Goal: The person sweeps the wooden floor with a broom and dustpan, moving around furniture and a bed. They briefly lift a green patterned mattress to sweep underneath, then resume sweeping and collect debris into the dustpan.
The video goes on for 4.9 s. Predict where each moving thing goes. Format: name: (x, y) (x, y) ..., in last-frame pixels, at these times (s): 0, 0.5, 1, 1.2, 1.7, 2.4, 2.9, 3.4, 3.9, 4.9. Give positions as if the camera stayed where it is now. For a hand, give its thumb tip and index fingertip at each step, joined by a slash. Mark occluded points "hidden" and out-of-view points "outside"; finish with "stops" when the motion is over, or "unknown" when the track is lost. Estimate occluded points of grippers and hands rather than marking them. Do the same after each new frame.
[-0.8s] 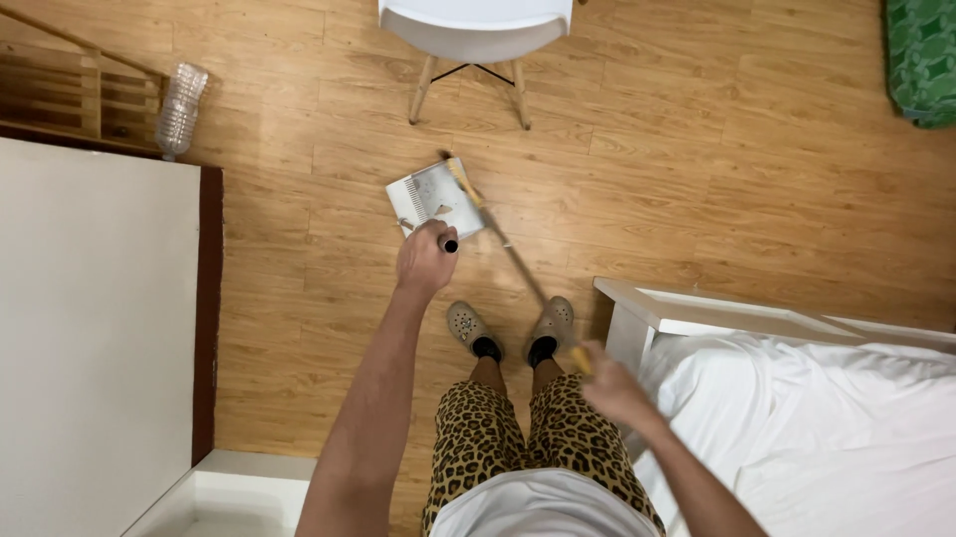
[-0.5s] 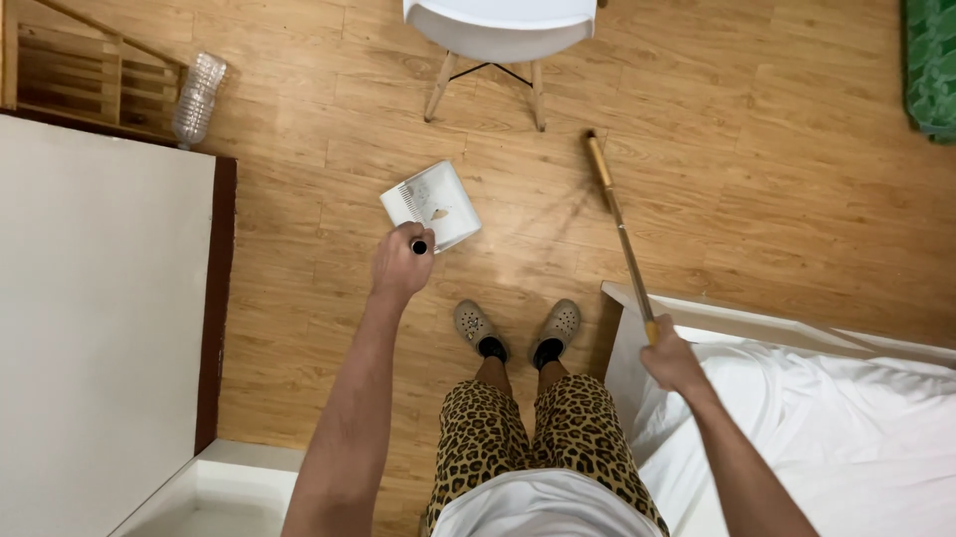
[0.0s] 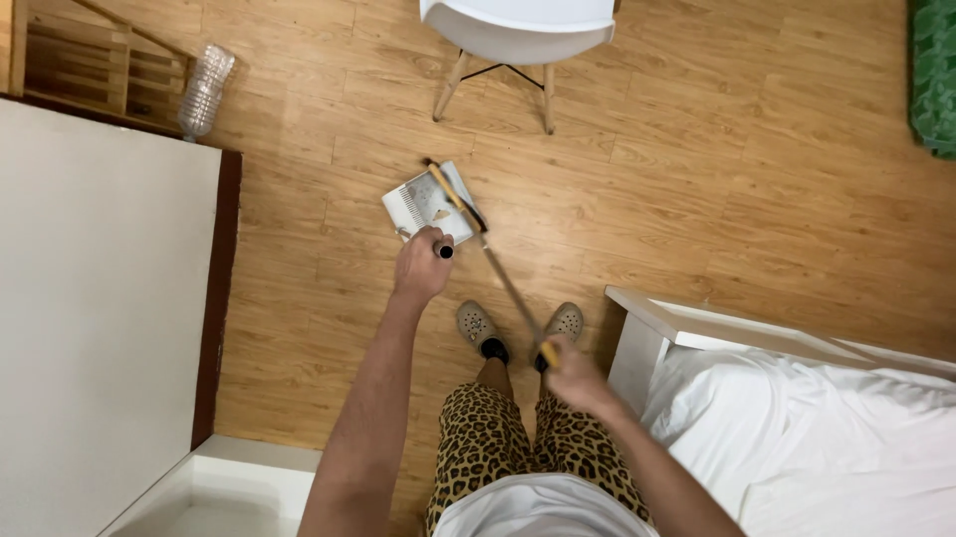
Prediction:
broom with yellow grip: (488, 251) (569, 240) (493, 244) (568, 229) (433, 264) (521, 202) (456, 190) (302, 208) (201, 227) (116, 190)
white long-handled dustpan: (430, 206) (405, 209) (403, 209) (396, 211) (383, 218) (417, 183) (391, 172) (318, 205) (280, 226) (269, 225)
left hand: (447, 235)/(443, 243) (403, 227)/(401, 233) (396, 234)/(395, 234) (381, 229)/(378, 230) (380, 246)/(378, 242) (361, 202)/(345, 196) (283, 183)/(268, 185) (122, 215)/(110, 218) (40, 223)/(30, 228) (95, 266)/(68, 259)
right hand: (554, 377)/(550, 344) (571, 356)/(583, 318) (568, 373)/(561, 342) (604, 360)/(609, 319) (497, 379)/(490, 352) (552, 274)/(541, 279) (428, 210)/(427, 190) (177, 221)/(201, 202) (8, 241)/(37, 213) outside

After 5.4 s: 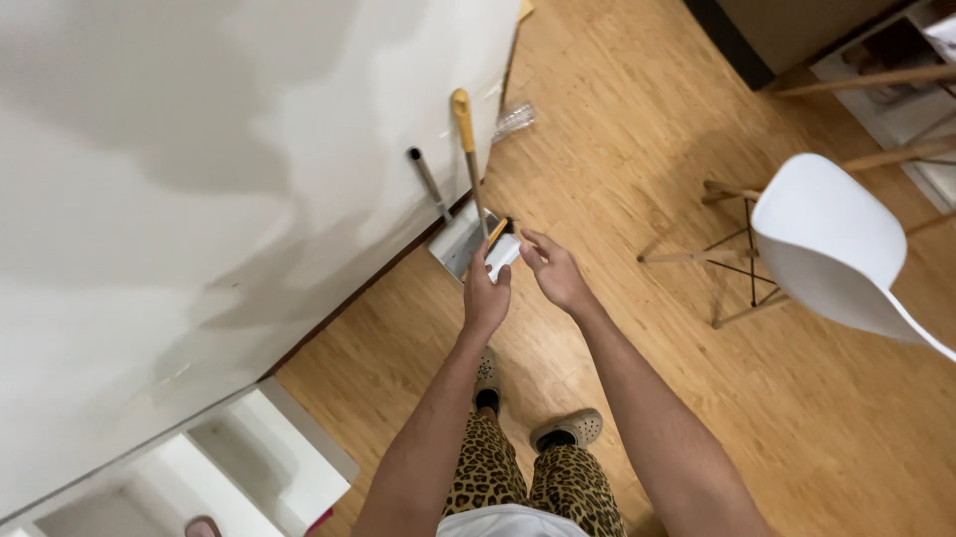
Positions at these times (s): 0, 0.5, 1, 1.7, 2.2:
left hand: (507, 267)/(485, 241) (653, 299)/(653, 267) (911, 469)/(923, 442) outside outside
right hand: (524, 246)/(525, 229) (749, 351)/(746, 333) (937, 515)/(931, 495) outside outside

